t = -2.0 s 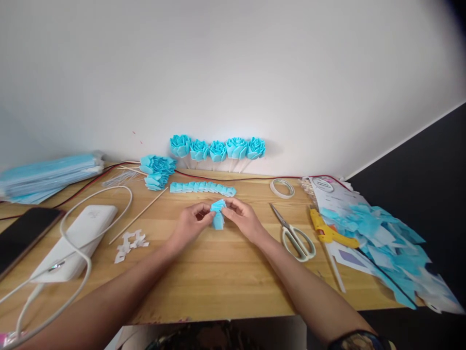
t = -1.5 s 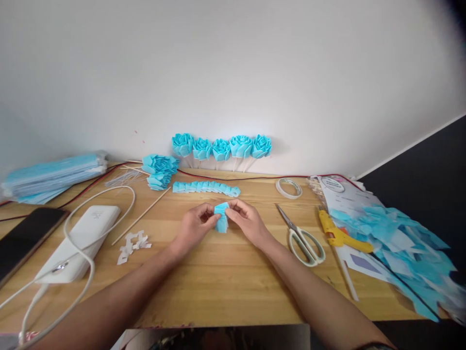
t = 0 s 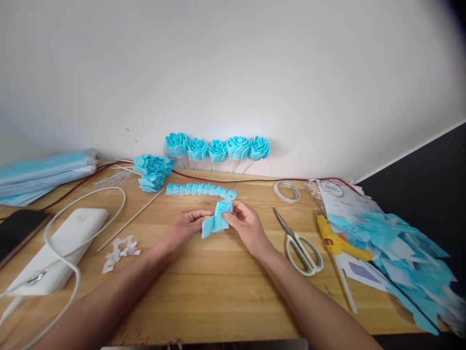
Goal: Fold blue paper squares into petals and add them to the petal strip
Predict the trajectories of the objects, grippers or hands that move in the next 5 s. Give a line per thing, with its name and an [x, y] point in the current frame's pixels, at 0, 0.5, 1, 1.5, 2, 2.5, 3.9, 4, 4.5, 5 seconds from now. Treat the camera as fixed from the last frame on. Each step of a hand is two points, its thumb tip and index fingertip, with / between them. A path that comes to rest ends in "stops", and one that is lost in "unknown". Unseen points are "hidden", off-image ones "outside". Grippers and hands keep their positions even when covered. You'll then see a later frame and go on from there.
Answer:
small stack of blue paper squares: [218, 219] [217, 217] [217, 215] [215, 223] [216, 233] [213, 219] [216, 221] [216, 223] [218, 222] [216, 217]
left hand: [212, 218]/[216, 217] [217, 221]/[212, 225] [214, 219]/[213, 224] [213, 221]/[208, 226] [216, 227]/[210, 233] [212, 217]/[209, 222] [215, 222]/[210, 226] [215, 223]/[210, 226] [216, 222]/[215, 225] [213, 216]/[215, 221]
right hand: [223, 213]/[222, 208] [219, 215]/[218, 211] [218, 218]/[217, 207] [215, 220]/[217, 218] [218, 217]/[219, 222] [213, 222]/[214, 217] [220, 215]/[216, 205] [221, 215]/[217, 204] [228, 206]/[218, 210] [230, 207]/[217, 204]

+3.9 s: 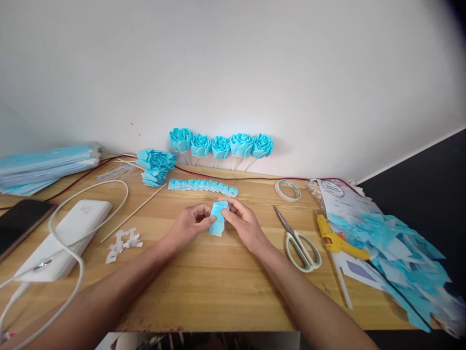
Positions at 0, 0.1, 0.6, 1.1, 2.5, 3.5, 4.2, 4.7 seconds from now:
left hand: [217, 218]/[212, 221] [217, 219]/[212, 221] [218, 217]/[217, 220] [216, 212]/[217, 217] [218, 218]/[214, 222] [214, 212]/[213, 219] [211, 206]/[211, 215] [215, 212]/[217, 212]
right hand: [222, 211]/[218, 201] [224, 211]/[220, 200] [231, 202]/[221, 206] [232, 203]/[219, 200] [220, 215]/[220, 213] [220, 213]/[217, 203] [223, 209]/[220, 204] [222, 210]/[221, 210]

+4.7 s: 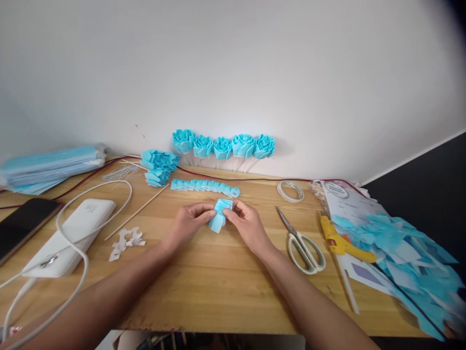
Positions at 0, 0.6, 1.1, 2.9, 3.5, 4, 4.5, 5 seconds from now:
left hand: [217, 212]/[219, 212] [216, 210]/[215, 207] [201, 195]/[219, 200] unknown
right hand: [224, 210]/[223, 210] [226, 207]/[220, 206] [228, 209]/[226, 197] [224, 213]/[222, 201] [223, 216]/[220, 202] [221, 219]/[218, 202] [218, 218]/[218, 202] [220, 215]/[219, 200]

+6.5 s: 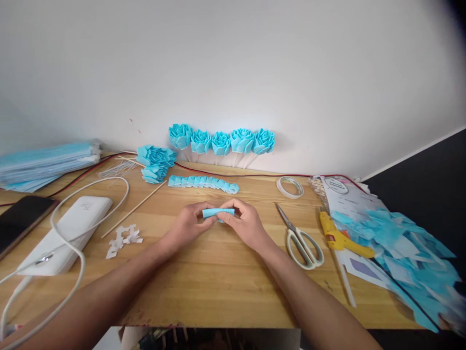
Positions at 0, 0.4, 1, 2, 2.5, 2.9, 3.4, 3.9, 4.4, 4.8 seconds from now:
right hand: [218, 213]/[220, 214] [224, 206]/[220, 212] [219, 214]/[220, 213] [227, 205]/[221, 206] [221, 212]/[222, 194] [220, 211]/[218, 195] [222, 208]/[223, 213] [222, 208]/[223, 201] [219, 211]/[221, 210] [219, 211]/[224, 213]

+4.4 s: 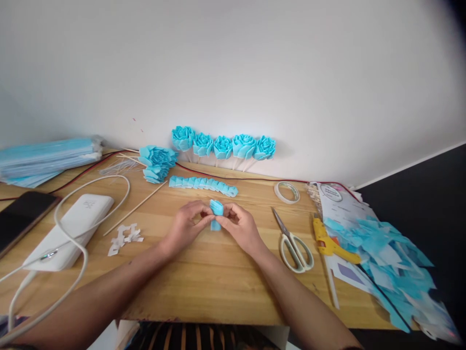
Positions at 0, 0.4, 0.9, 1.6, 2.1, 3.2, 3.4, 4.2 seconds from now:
left hand: [214, 215]/[211, 219] [218, 221]/[217, 213] [217, 220]/[212, 221] [214, 214]/[219, 204] [213, 215]/[216, 214] [213, 216]/[209, 219] [214, 218]/[211, 219] [218, 222]/[220, 206]
right hand: [218, 216]/[219, 214] [218, 216]/[222, 218] [220, 214]/[222, 215] [221, 228]/[219, 203] [220, 221]/[221, 222] [222, 217]/[220, 208] [219, 218]/[222, 218] [226, 207]/[223, 208]

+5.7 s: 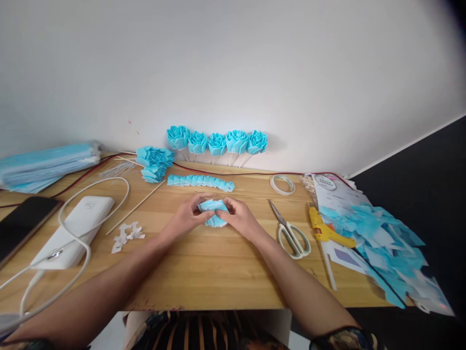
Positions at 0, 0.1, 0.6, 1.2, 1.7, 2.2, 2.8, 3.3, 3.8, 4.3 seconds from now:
right hand: [217, 212]/[220, 212] [215, 213]/[218, 212] [219, 211]/[216, 201] [217, 216]/[214, 191] [220, 212]/[215, 199] [214, 221]/[212, 192] [216, 215]/[211, 197] [215, 214]/[213, 208] [212, 224]/[211, 191] [222, 212]/[216, 192]

